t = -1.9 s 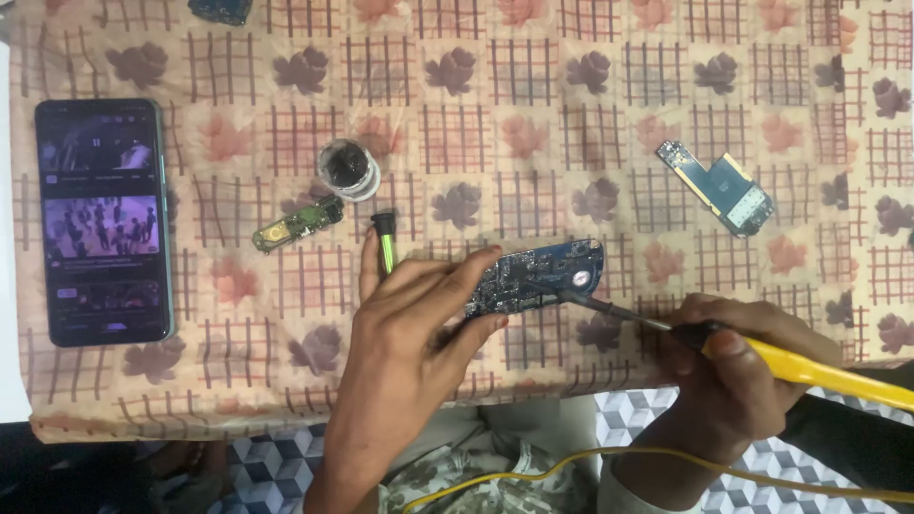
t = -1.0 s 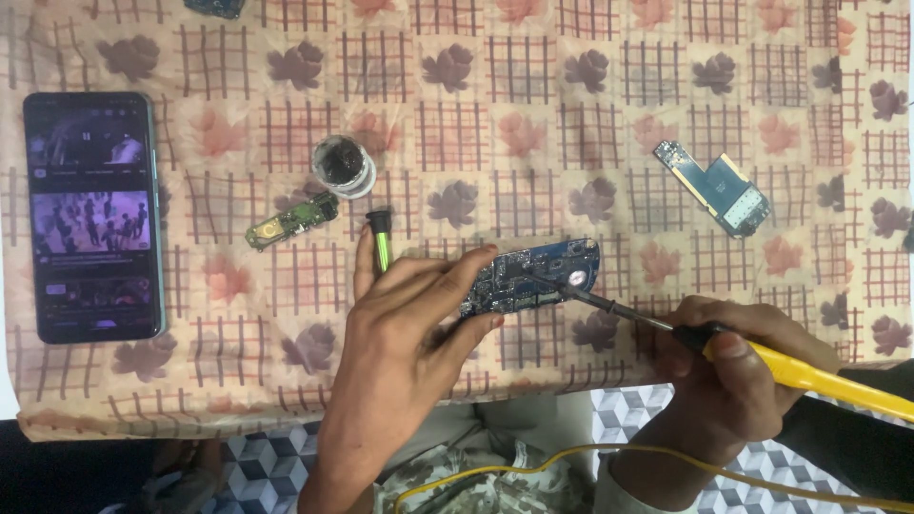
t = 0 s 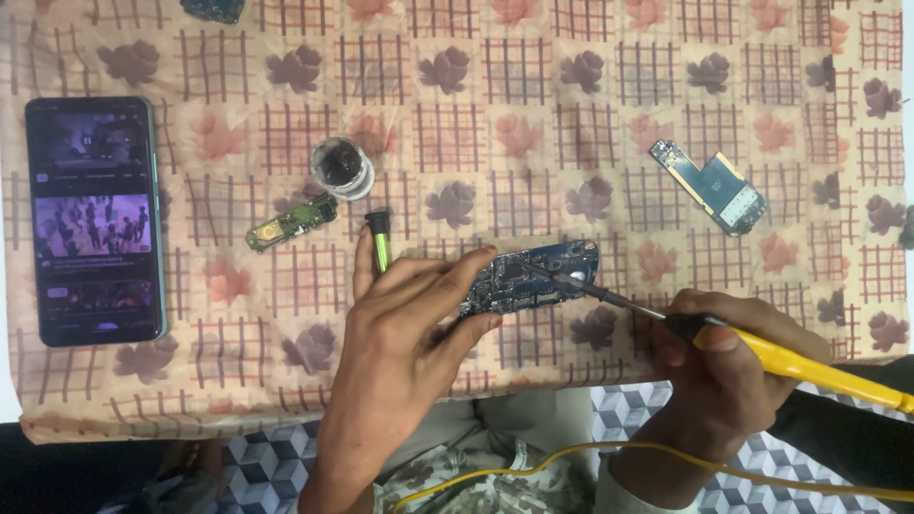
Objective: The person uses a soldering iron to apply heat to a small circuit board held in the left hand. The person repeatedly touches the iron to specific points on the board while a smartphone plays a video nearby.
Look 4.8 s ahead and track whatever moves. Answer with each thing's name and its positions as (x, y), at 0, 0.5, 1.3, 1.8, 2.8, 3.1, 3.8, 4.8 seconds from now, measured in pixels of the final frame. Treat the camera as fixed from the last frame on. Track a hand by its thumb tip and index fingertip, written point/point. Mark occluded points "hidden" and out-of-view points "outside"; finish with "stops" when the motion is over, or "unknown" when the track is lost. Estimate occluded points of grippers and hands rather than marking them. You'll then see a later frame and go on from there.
yellow soldering iron: (761, 353) (750, 356) (760, 352) (765, 350) (756, 355) (748, 351) (743, 354) (740, 351)
right hand: (729, 339)/(727, 308) (720, 337)/(724, 304) (726, 334)/(733, 312) (726, 333)/(707, 306) (721, 343)/(720, 310) (715, 331)/(716, 305) (715, 337)/(731, 315) (715, 328)/(721, 314)

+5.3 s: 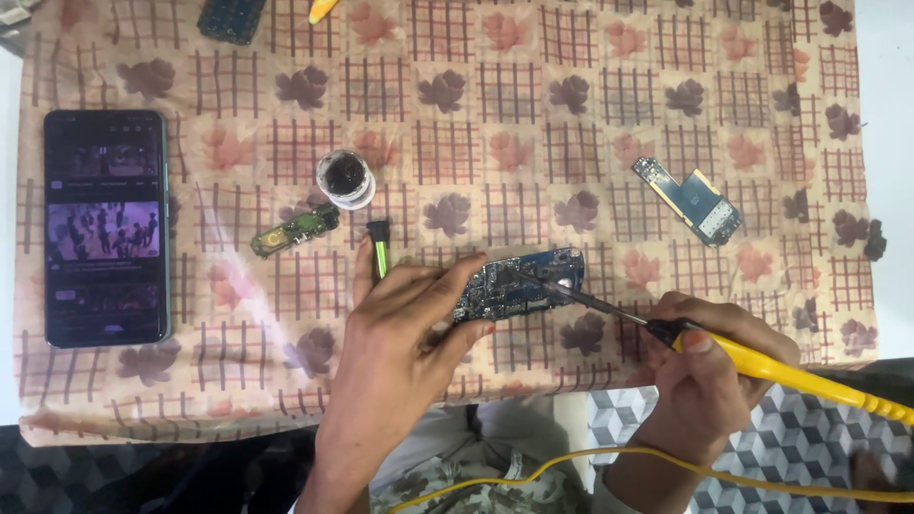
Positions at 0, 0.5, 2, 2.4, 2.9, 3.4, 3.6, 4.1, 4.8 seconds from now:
yellow soldering iron: (734, 356) (735, 354) (741, 354) (740, 353) (745, 364) (730, 377) (733, 363) (723, 361) (740, 374)
dark blue rounded circuit board: (520, 284) (517, 285) (520, 286) (518, 284) (506, 288) (491, 292) stops
left hand: (484, 333)/(474, 265) (483, 334)/(474, 264) (480, 334)/(474, 262) (484, 334)/(473, 263) (473, 334)/(459, 258) (463, 330)/(448, 264) (463, 329)/(447, 259) (462, 330)/(443, 266) (462, 334)/(445, 268)
right hand: (709, 338)/(711, 315) (706, 339)/(697, 313) (712, 334)/(697, 313) (713, 337)/(710, 314) (692, 340)/(663, 318) (672, 352)/(642, 330) (679, 341)/(652, 319) (666, 338)/(646, 318) (679, 348)/(659, 329)

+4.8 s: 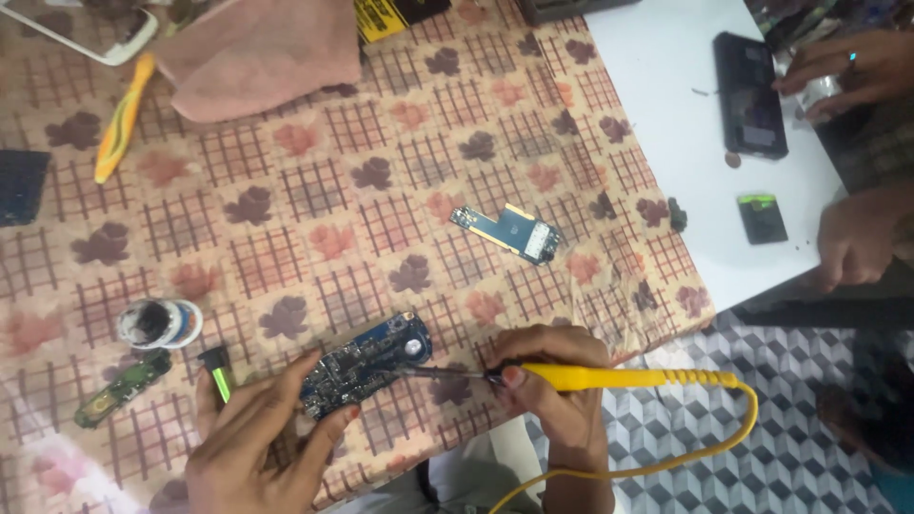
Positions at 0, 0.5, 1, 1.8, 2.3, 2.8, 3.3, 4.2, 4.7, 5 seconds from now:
yellow soldering iron: (566, 377) (559, 376) (565, 367) (558, 359) stops
left hand: (344, 422)/(309, 364) (339, 415)/(304, 363) (336, 406)/(294, 343) (340, 405)/(304, 336) (339, 411)/(309, 341) (340, 406)/(307, 338) stops
right hand: (510, 372)/(499, 359) (507, 372)/(492, 360) (523, 365)/(506, 341) (518, 349)/(504, 330) (517, 360)/(504, 340) (512, 358)/(496, 343) (514, 351)/(501, 336) stops

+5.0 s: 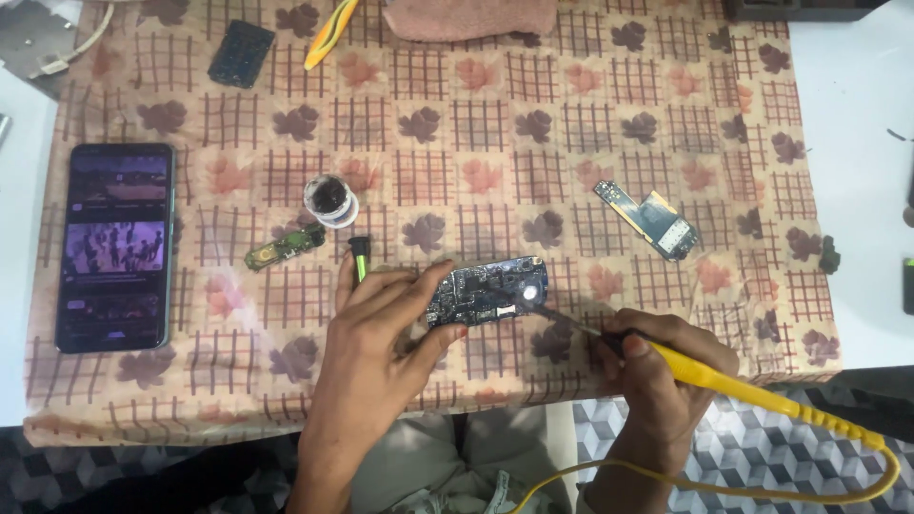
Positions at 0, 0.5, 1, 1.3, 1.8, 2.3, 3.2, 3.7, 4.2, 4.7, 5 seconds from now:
yellow soldering iron: (685, 368) (686, 370) (684, 371) (691, 373) (678, 366) (685, 380) (676, 385) (678, 384) (678, 389) (677, 377) (682, 382)
dark blue rounded circuit board: (487, 291) (487, 292) (485, 289) (489, 292) (486, 290) (476, 305) (437, 314) (443, 311) (441, 316) (480, 293) (490, 299)
left hand: (460, 335)/(451, 261) (460, 335)/(446, 261) (459, 332)/(445, 262) (460, 337)/(447, 262) (459, 332)/(444, 262) (447, 346)/(430, 283) (416, 355)/(391, 290) (419, 354)/(397, 285) (422, 353)/(398, 284) (451, 341)/(430, 270) (465, 337)/(442, 253)
right hand: (637, 337)/(622, 321) (636, 342)/(623, 325) (633, 343)/(622, 328) (643, 340)/(631, 320) (630, 338)/(619, 320) (624, 357)/(614, 332) (624, 362)/(608, 348) (626, 363)/(609, 347) (628, 370)/(611, 350) (622, 350)/(612, 335) (629, 355)/(615, 330)

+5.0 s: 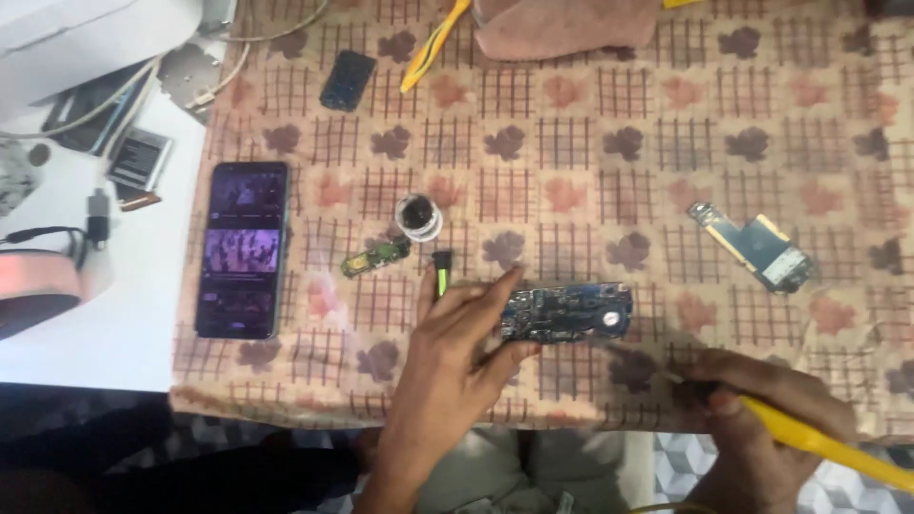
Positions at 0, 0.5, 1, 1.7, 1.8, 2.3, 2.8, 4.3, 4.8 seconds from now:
yellow soldering iron: (778, 425) (779, 422) (786, 427) (772, 421) (779, 416) (777, 416) (783, 418) (755, 414) (767, 422)
right hand: (716, 388)/(701, 359) (708, 389)/(702, 359) (724, 397)/(706, 367) (708, 403)/(693, 372) (723, 398)/(707, 363) (719, 392)/(701, 363) (733, 403)/(752, 377) (686, 383)/(704, 362) (698, 386)/(695, 360)

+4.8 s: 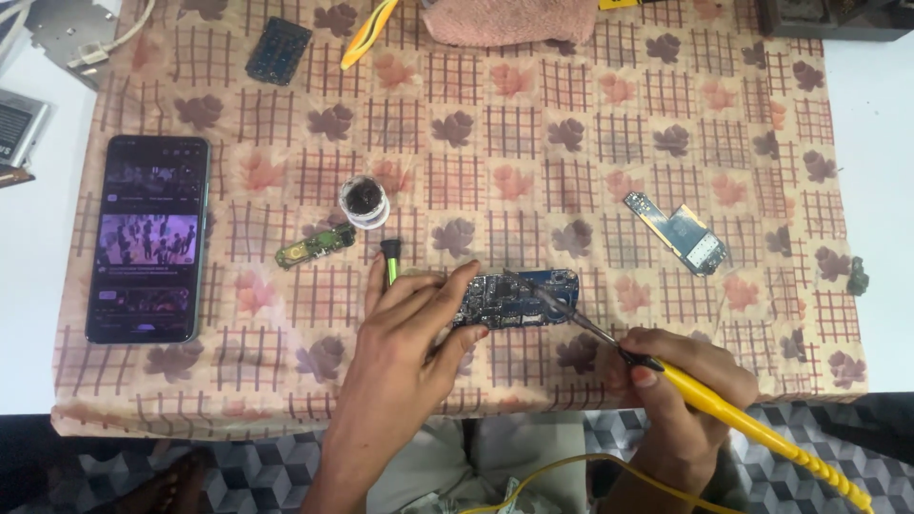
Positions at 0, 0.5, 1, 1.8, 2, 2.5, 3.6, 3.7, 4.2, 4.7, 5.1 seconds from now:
yellow soldering iron: (694, 394) (690, 392) (685, 392) (679, 400) (675, 395) (676, 396) (678, 393) (675, 394) (682, 393) (678, 388) (665, 374)
right hand: (636, 366)/(632, 342) (632, 372)/(631, 340) (630, 379)/(639, 372) (617, 385)/(620, 368) (618, 366)/(614, 338) (614, 395)/(614, 383) (630, 377)/(620, 339) (620, 381)/(612, 352) (630, 384)/(616, 345) (630, 387)/(618, 350) (624, 357)/(625, 338)

